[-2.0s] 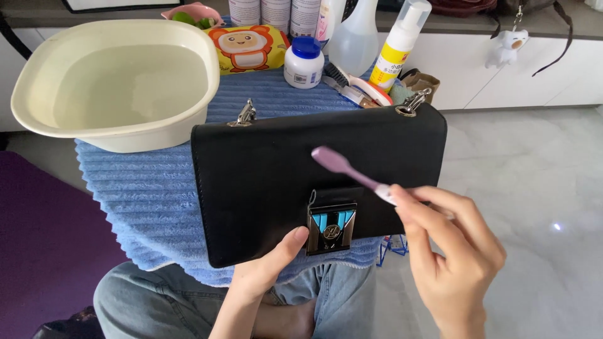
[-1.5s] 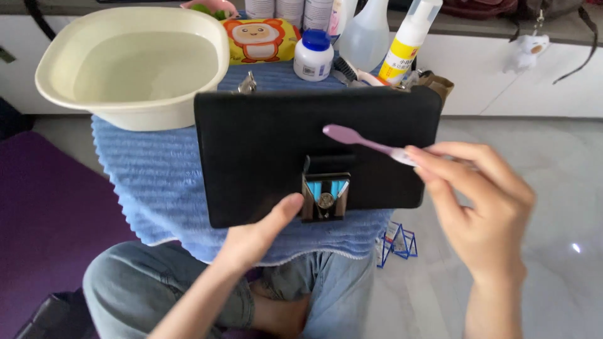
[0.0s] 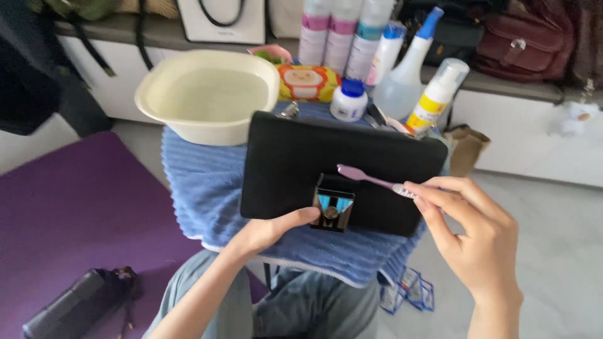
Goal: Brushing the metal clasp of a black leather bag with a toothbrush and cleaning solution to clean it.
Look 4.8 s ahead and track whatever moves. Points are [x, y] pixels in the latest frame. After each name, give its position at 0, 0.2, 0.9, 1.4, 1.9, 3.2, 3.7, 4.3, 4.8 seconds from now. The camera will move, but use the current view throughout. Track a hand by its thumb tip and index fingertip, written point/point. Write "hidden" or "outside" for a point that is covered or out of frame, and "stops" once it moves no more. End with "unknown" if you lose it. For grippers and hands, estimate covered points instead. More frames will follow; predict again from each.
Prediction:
black leather handbag: [339, 173] [336, 175] [333, 181] [331, 181] [334, 184] [329, 175] stops
purple toothbrush: [393, 187] [408, 194] [398, 199] [410, 195] [365, 195] [384, 204] [377, 209] [370, 222] [436, 228]
left hand: [317, 211]/[315, 207] [323, 214]/[314, 223] [316, 207]/[303, 187] [315, 210]/[300, 189] [317, 212]/[305, 192] [319, 201]/[312, 183] [318, 200]/[308, 178] [317, 200]/[308, 182] [316, 201]/[303, 181]
right hand: [424, 192]/[411, 188] [436, 204]/[421, 195] [429, 209]/[414, 199] [442, 203]/[428, 196] [403, 200]/[378, 192] [417, 216]/[397, 205] [407, 228]/[389, 211] [401, 244]/[383, 227] [463, 244]/[447, 235]

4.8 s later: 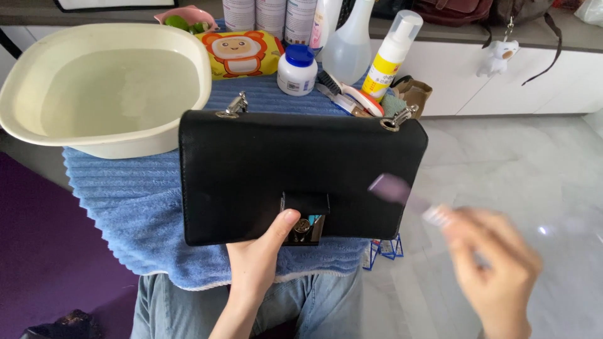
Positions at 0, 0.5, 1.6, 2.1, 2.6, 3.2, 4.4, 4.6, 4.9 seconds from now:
purple toothbrush: [426, 210] [428, 196] [415, 200] [391, 223] [412, 209] [366, 210] [356, 198] [404, 174] [357, 200]
right hand: [456, 223]/[439, 217] [453, 213]/[439, 204] [449, 208]/[427, 205] [439, 224]/[415, 216] [450, 217]/[428, 211] [409, 222]/[387, 210] [395, 204]/[374, 193] [437, 182]/[419, 177] [394, 206]/[376, 198]

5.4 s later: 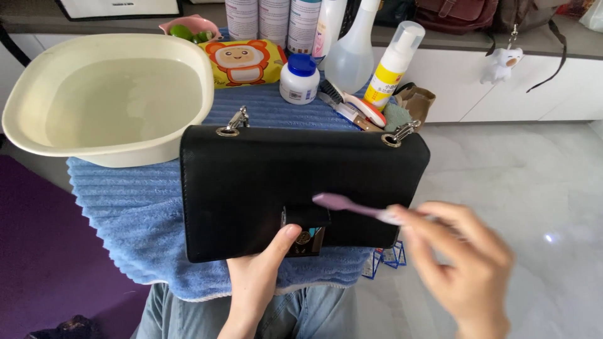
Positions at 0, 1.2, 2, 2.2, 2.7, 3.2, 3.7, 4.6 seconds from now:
purple toothbrush: [379, 214] [340, 214] [365, 219] [411, 203] [387, 229] [379, 251] [398, 248] [458, 218]
right hand: [412, 220]/[396, 212] [380, 219]/[363, 212] [402, 227]/[391, 216] [434, 221]/[426, 210] [420, 240]/[411, 230] [417, 250]/[398, 245] [432, 253]/[416, 245] [484, 242]/[475, 231]

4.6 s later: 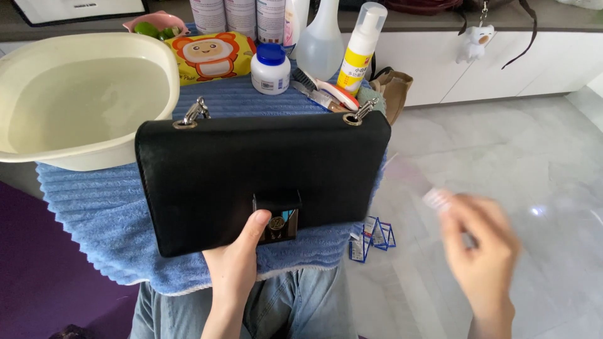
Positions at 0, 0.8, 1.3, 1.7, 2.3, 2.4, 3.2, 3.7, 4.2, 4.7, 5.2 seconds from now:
purple toothbrush: [427, 191] [424, 172] [373, 235] [372, 226] [371, 210] [364, 224] [373, 208] [376, 190] [377, 176] [464, 159] [435, 163]
left hand: [266, 210]/[234, 190] [264, 213]/[224, 189] [265, 214]/[227, 189] [265, 215]/[229, 197] [266, 216]/[233, 201] [266, 217]/[231, 200] [264, 216]/[233, 196] [263, 215]/[233, 195] [260, 212]/[235, 196] [258, 213]/[227, 194] [291, 297]/[258, 221]
right hand: [452, 211]/[443, 201] [448, 186]/[438, 177] [408, 231]/[395, 230] [408, 221]/[392, 218] [408, 205]/[392, 204] [405, 215]/[387, 215] [406, 215]/[385, 212] [411, 190]/[397, 185] [412, 184]/[394, 179] [442, 187]/[442, 174] [387, 203]/[382, 206]

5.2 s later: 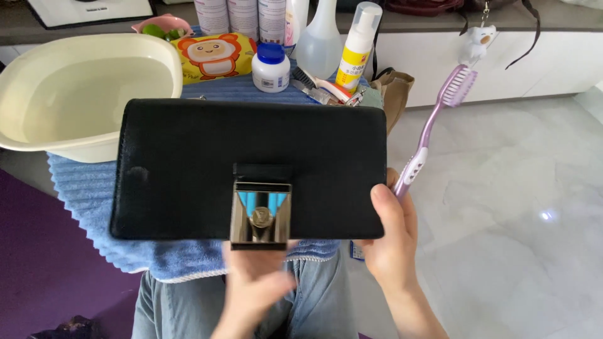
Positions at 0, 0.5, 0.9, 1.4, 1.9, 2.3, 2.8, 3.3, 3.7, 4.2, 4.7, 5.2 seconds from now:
purple toothbrush: [421, 149] [435, 191] [415, 214] [418, 182] [435, 156] [422, 158] [428, 154] [393, 163] [380, 158] [364, 203] [408, 179] [436, 160]
left hand: [281, 275]/[252, 205] [321, 210]/[325, 192] [317, 215]/[318, 201] [313, 211]/[320, 207] [313, 211]/[316, 200] [312, 214]/[322, 202] [311, 212]/[320, 199] [313, 212]/[341, 230] [313, 213]/[338, 229] [312, 214]/[333, 223] [311, 215]/[333, 223] [311, 213]/[331, 214]
right hand: [376, 187]/[372, 191] [444, 210]/[426, 197] [453, 223]/[424, 207] [464, 193]/[429, 185] [472, 172]/[439, 163] [467, 174]/[428, 164] [462, 173]/[428, 162] [442, 169]/[405, 158] [433, 169]/[395, 154] [409, 203]/[375, 195] [447, 190]/[416, 183] [462, 174]/[440, 171]

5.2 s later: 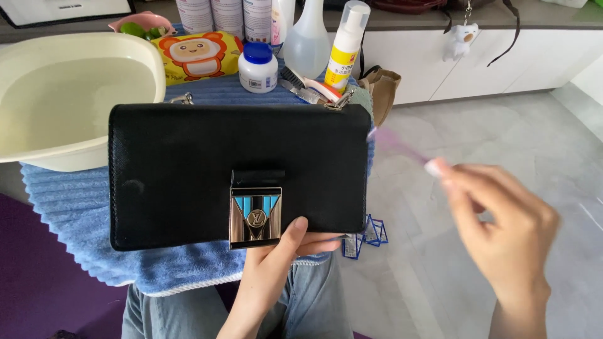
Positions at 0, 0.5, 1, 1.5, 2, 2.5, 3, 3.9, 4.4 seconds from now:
purple toothbrush: [428, 164] [419, 144] [373, 171] [365, 168] [397, 142] [415, 152] [407, 182] [371, 183] [392, 170]
left hand: [304, 221]/[324, 220] [305, 217]/[331, 232] [305, 219]/[333, 235] [306, 222]/[333, 237] [305, 222]/[328, 231] [304, 221]/[324, 223] [306, 219]/[329, 238] [303, 224]/[307, 210] [301, 222]/[316, 225]
right hand: [453, 177]/[432, 175] [438, 158]/[423, 157] [414, 173]/[394, 174] [397, 175]/[375, 172] [419, 158]/[403, 154] [438, 164]/[417, 162] [436, 187]/[417, 189] [402, 183]/[387, 188] [423, 170]/[415, 168]

